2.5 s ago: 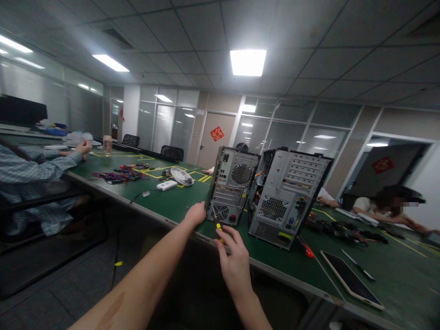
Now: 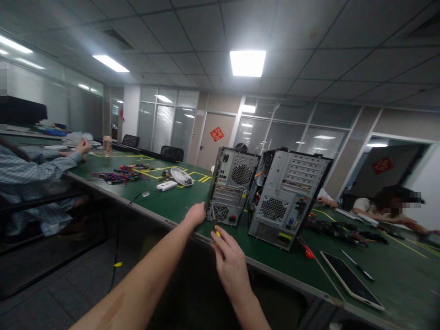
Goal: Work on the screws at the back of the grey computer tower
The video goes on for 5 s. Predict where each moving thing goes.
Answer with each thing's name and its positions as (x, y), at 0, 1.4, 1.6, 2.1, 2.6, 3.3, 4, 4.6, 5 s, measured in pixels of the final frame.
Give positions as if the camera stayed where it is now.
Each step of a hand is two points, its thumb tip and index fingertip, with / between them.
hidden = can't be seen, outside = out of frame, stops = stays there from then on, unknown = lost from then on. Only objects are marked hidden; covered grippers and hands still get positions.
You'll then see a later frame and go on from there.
black and yellow screwdriver: (216, 228) (216, 229) (215, 229) (219, 228) (215, 228) (216, 228) (216, 235) (228, 229) (227, 229)
right hand: (216, 244)/(208, 231) (218, 240)/(214, 227) (217, 239)/(214, 228) (222, 240)/(216, 228) (220, 244)/(212, 229) (224, 248)/(208, 231) (221, 238)/(219, 230) (233, 235)/(232, 227) (233, 235)/(232, 226)

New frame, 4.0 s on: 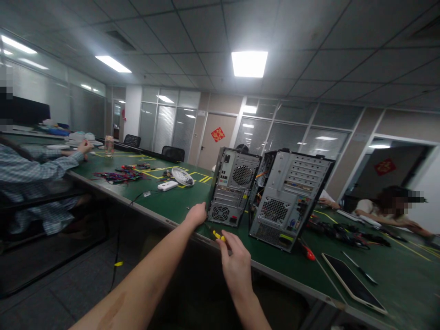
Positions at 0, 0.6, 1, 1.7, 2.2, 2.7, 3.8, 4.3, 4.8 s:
black and yellow screwdriver: (217, 236) (229, 229) (228, 230) (227, 228) (227, 228) (224, 226) (220, 232) stops
left hand: (203, 210)/(205, 209) (206, 205)/(206, 210) (206, 203)/(207, 210) (208, 202)/(208, 209) (208, 202)/(208, 209) (205, 209)/(206, 210) (217, 217)/(212, 201) stops
right hand: (222, 238)/(219, 230) (233, 236)/(233, 227) (234, 236)/(232, 227) (231, 237)/(230, 227) (232, 237)/(230, 227) (228, 238)/(226, 228) (221, 239)/(220, 227) stops

